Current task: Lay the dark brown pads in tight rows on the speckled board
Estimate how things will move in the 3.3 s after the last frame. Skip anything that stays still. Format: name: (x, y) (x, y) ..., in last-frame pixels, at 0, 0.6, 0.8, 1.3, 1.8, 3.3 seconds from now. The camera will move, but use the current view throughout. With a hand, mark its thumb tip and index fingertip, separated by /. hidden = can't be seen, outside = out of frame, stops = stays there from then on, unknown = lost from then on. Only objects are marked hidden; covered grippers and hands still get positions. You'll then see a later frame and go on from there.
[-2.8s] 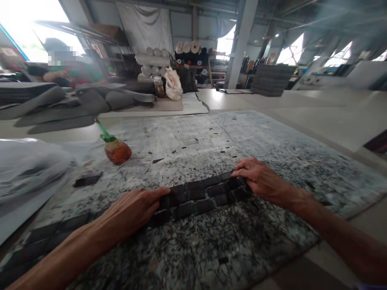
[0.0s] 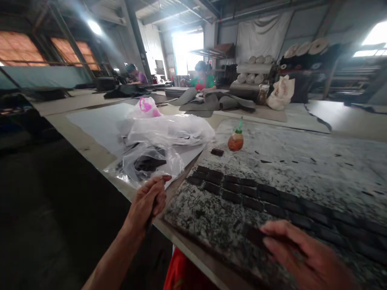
dark brown pad: (254, 235) (186, 190) (186, 190) stops
left hand: (166, 179)/(171, 177) (156, 185)/(161, 184) (155, 183)/(161, 181) (158, 179)/(161, 176) (155, 179)/(158, 177) (173, 185)/(179, 180)
right hand: (254, 231)/(247, 227) (191, 188)/(189, 191) (193, 189)/(190, 190) (162, 214)/(164, 205) (206, 201)/(200, 198) (184, 216)/(184, 203)

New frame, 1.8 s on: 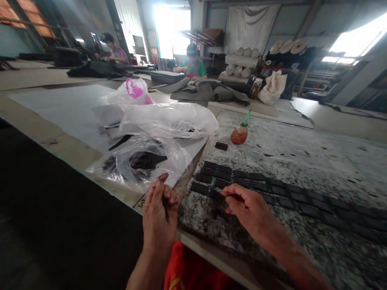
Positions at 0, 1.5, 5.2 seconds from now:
dark brown pad: hidden (191, 214) (238, 200)
left hand: (166, 180)/(168, 177) (187, 185)/(194, 179) unknown
right hand: (226, 200)/(217, 197) (210, 221)/(206, 205) (261, 214)/(251, 213)

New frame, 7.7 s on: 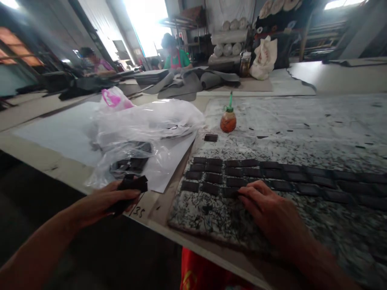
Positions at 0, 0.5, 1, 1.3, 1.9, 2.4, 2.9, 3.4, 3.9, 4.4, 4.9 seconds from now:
stack of dark brown pads: (130, 190) (197, 227) (207, 211) (204, 207) (214, 202) (216, 201) (231, 213) (252, 225) (252, 221) stops
dark brown pad: hidden hidden (256, 197) (267, 197) (259, 194) (258, 193) stops
dark brown pad: hidden hidden hidden hidden hidden hidden hidden (262, 199) (290, 197) (288, 194) (281, 194)
left hand: (143, 192)/(136, 199) (212, 235)/(211, 230) (223, 217)/(218, 208) (218, 213)/(214, 203) (230, 204)/(223, 198) (232, 204)/(227, 208) (249, 223)/(248, 220) (274, 241)/(272, 235) (279, 232)/(268, 228) (280, 228)/(270, 229) (277, 230)/(265, 231)
right hand: (246, 196)/(240, 194) (237, 208)/(231, 204) (267, 196)/(265, 199) (281, 197)/(276, 200) (273, 200)/(269, 199) (266, 197)/(259, 191) (265, 196)/(258, 191) (277, 194)/(276, 201) (311, 197)/(305, 201) (307, 195)/(307, 204) (299, 196)/(306, 205)

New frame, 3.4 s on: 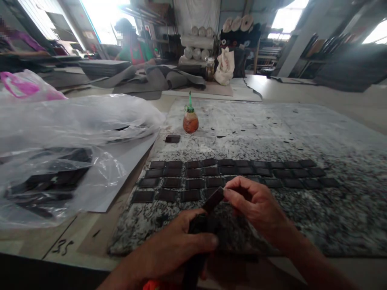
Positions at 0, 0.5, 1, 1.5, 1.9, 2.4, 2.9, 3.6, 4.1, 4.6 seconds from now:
stack of dark brown pads: (201, 231) (201, 227) (202, 224) (200, 225) (201, 223) (205, 225) (203, 223) (204, 219) (213, 223) (253, 230)
dark brown pad: (213, 200) (239, 192) (238, 190) (233, 190) stops
left hand: (218, 243)/(219, 236) (222, 233)/(217, 229) (222, 229)/(217, 230) (220, 232)/(214, 233) (218, 231)/(215, 229) (223, 234)/(222, 231) (223, 239)/(223, 237) (217, 227)/(218, 221) (233, 230)/(230, 230) (278, 243)/(267, 240)
right hand: (224, 193)/(224, 200) (252, 190)/(249, 194) (250, 188)/(251, 196) (246, 190)/(251, 197) (241, 196)/(238, 200) (216, 213)/(215, 218) (222, 225)/(212, 225) (266, 186)/(262, 185) (271, 194)/(265, 191) (287, 256)/(280, 254)

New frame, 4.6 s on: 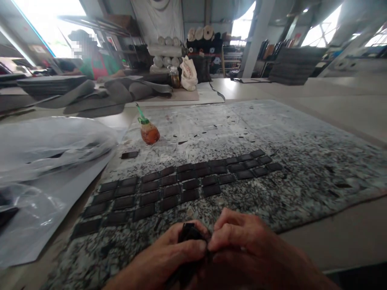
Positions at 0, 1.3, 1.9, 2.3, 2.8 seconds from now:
stack of dark brown pads: (190, 238) (191, 226) (203, 234) (204, 235) (209, 236)
left hand: (208, 246)/(205, 245) (209, 225)/(209, 224) (222, 236)/(221, 230) (224, 244)/(222, 226) (234, 254)/(234, 234)
right hand: (215, 258)/(208, 257) (235, 188)/(233, 187) (234, 191)/(228, 184) (235, 202)/(229, 200) (222, 231)/(220, 235)

